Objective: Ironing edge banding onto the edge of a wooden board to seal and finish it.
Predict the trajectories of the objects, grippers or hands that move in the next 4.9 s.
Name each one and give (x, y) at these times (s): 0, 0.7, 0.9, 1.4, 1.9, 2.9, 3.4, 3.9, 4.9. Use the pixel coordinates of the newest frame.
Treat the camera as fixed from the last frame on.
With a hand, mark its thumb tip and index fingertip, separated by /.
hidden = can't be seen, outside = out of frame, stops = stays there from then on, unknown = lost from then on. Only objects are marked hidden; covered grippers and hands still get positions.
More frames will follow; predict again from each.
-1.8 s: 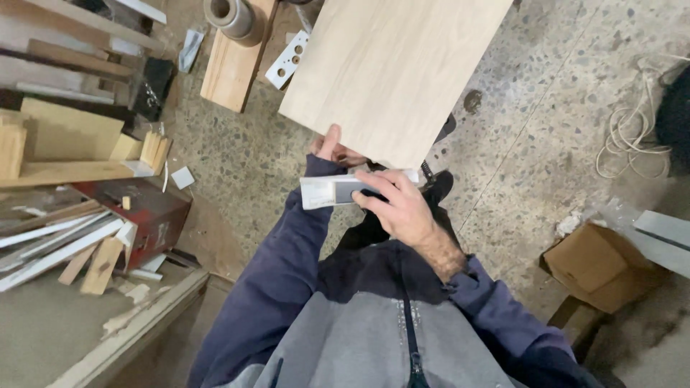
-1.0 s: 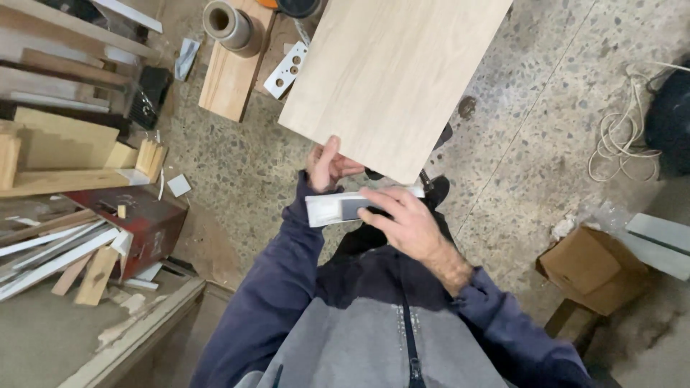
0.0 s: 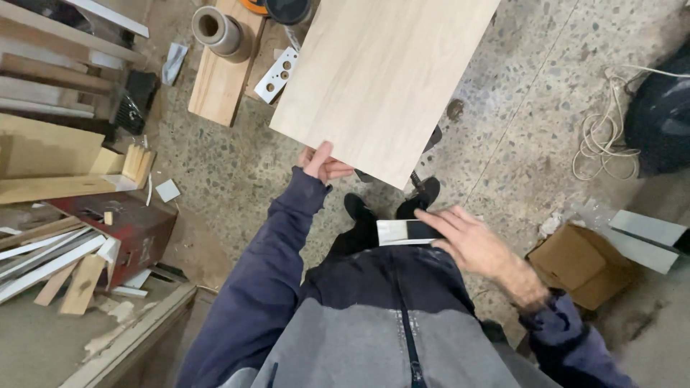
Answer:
white sanding block with black grip: (423, 231) (438, 194) (460, 164) (485, 190) (523, 77) outside outside stops
beige edge banding strip: hidden hidden hidden hidden hidden outside outside outside (446, 147)
left hand: (326, 141)/(334, 143) (325, 142)/(334, 142) (324, 143)/(330, 144) (327, 147)/(310, 144) (406, 193)/(411, 171) unknown
right hand: (431, 247)/(420, 219) (441, 202)/(409, 176) (466, 166)/(431, 139) (491, 206)/(471, 172) (524, 86)/(518, 66) outside outside outside (542, 141)/(522, 139)

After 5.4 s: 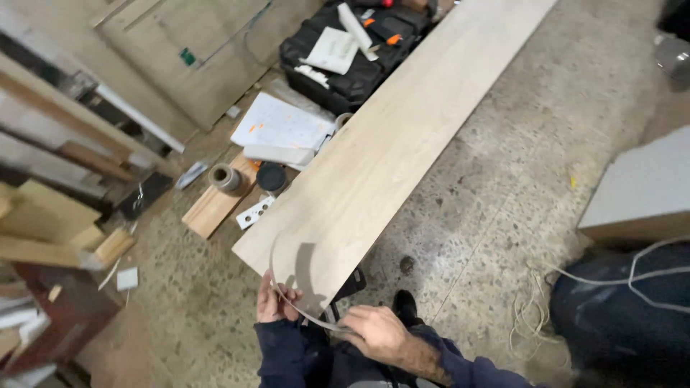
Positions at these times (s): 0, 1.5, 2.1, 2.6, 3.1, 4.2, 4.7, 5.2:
beige edge banding strip: (289, 303) hidden (570, 79) outside outside outside outside outside
right hand: (342, 342)/(342, 324) outside outside outside outside outside outside outside

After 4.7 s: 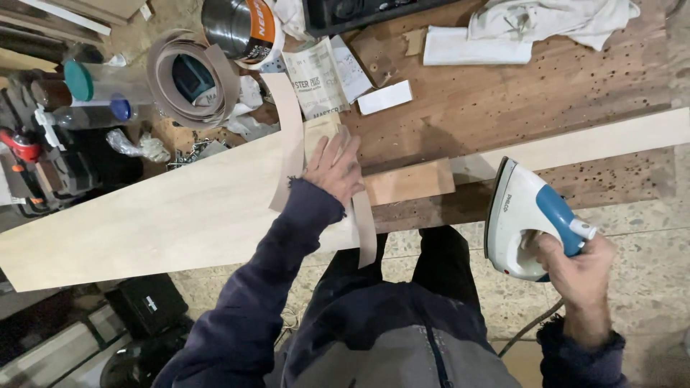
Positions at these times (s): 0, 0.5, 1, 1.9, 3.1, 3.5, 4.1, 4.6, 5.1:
beige edge banding strip: (361, 203) (365, 199) (362, 193) (366, 184) (392, 178) (378, 189) (382, 169) (388, 185) (390, 199)
beige edge banding strip: (291, 140) (291, 140) (291, 140) (291, 140) (284, 95) (289, 35) stops
white and blue clothes iron: (533, 222) (550, 188) (569, 187) (543, 222) stops
small white rectangular block: (385, 97) (385, 97) (385, 97) (385, 97) (385, 97) (385, 97) (385, 97) (393, 88) (374, 123)
long pale wooden board: (178, 216) (178, 216) (178, 216) (178, 216) (178, 216) (178, 216) (178, 216) (178, 216) (240, 214)
left hand: (358, 183)/(353, 168) (367, 223)/(364, 191) (355, 213)/(362, 205) (363, 199)/(369, 193) (362, 154)/(370, 144) (341, 144)/(349, 136) (360, 133)/(364, 132) (373, 100)/(388, 73) (358, 120)/(380, 107)
right hand: (546, 234)/(545, 235) (588, 185)/(566, 208) (567, 219)/(553, 220) (505, 213)/(531, 204) (404, 231)/(413, 215) (382, 244)/(391, 224) (352, 235)/(380, 217) (356, 237)/(376, 223) (359, 242)/(380, 228)

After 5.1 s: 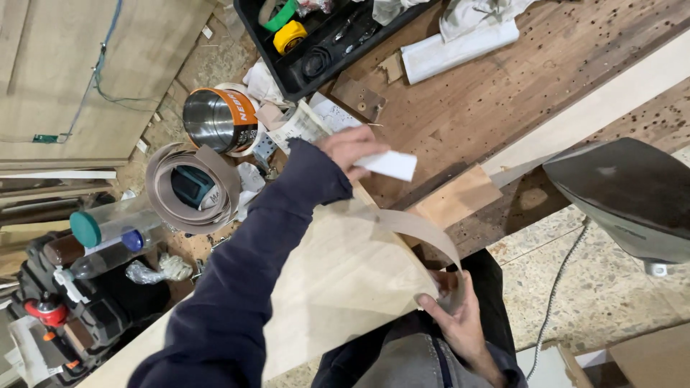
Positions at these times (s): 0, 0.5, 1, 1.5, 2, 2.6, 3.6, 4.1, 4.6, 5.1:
beige edge banding strip: (433, 235) (437, 272) (435, 272) (434, 269) (433, 263) (432, 228) (401, 246) (402, 241) (404, 239) (395, 228)
small white rectangular block: (386, 164) (402, 210) (398, 236) hidden hidden hidden hidden hidden hidden hidden
long pale wooden board: (280, 307) (300, 311) (304, 317) (299, 313) (298, 314) outside stops
left hand: (369, 168)/(387, 146) (383, 212)/(413, 196) (392, 227)/(396, 216) (415, 239)/(410, 238) (404, 231)/(397, 226) (377, 210)/(392, 196) (359, 199)/(365, 196) (362, 190)/(364, 185) (363, 186)/(363, 176) (366, 183)/(366, 178)
right hand: (420, 295)/(436, 270) (425, 323)/(446, 305) (426, 321)/(447, 306) (425, 317)/(446, 300) (425, 313)/(446, 298) (437, 284)/(444, 270) (431, 304)/(433, 281) (436, 303)/(434, 283) (441, 303)/(438, 284) (421, 286)/(424, 265)

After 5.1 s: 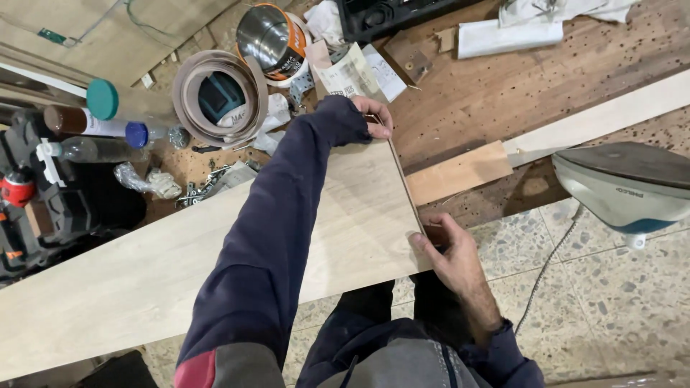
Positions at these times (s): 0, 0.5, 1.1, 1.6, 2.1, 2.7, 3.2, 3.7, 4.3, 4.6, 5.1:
beige edge banding strip: (403, 181) (403, 183) (404, 184) (408, 193) (408, 194) (408, 192) (408, 193) (407, 192) (411, 200) (409, 196) (406, 196)
left hand: (388, 134)/(388, 131) (389, 136)/(387, 133) (389, 142)/(386, 135) (386, 138)/(386, 132) (388, 141)/(386, 134) (388, 140)/(387, 132) (388, 138)/(388, 133) (385, 140)/(384, 132) (383, 173)/(399, 159) (393, 205)/(410, 197) (374, 229)/(410, 208)
right hand: (416, 237)/(421, 221) (416, 234)/(418, 222) (403, 248)/(421, 207) (423, 264)/(428, 231) (427, 263)/(428, 238) (427, 262)/(428, 239) (427, 264)/(428, 241) (424, 259)/(427, 240) (429, 259)/(426, 239) (424, 259)/(425, 239) (444, 255)/(442, 243)

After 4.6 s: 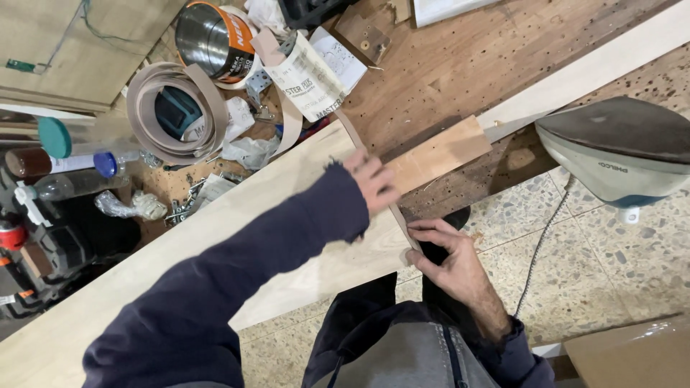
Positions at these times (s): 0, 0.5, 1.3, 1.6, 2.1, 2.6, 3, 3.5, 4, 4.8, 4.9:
beige edge banding strip: (386, 192) (385, 191) (384, 189) (385, 189) (382, 185) (381, 186) (380, 185) stops
white and blue clothes iron: (619, 150) (619, 150) (618, 195) (491, 231) (459, 253) (452, 257) (447, 257) (446, 254) stops
left hand: (372, 203)/(387, 193) (356, 229)/(388, 204) (352, 236)/(391, 201) (352, 238)/(392, 199) (351, 240)/(390, 192) (357, 242)/(386, 189) (358, 242)/(387, 189) (355, 245)/(396, 185) (355, 246)/(403, 188) (357, 243)/(407, 186) (357, 243)/(409, 184)
right hand: (408, 256)/(408, 234) (430, 247)/(427, 235) (634, 220)/(636, 205) (511, 215)/(520, 219) (468, 233)/(476, 247) (459, 238)/(467, 249) (454, 239)/(465, 253) (451, 235)/(463, 250) (448, 232)/(461, 247) (449, 235)/(460, 246) (447, 232)/(456, 242)

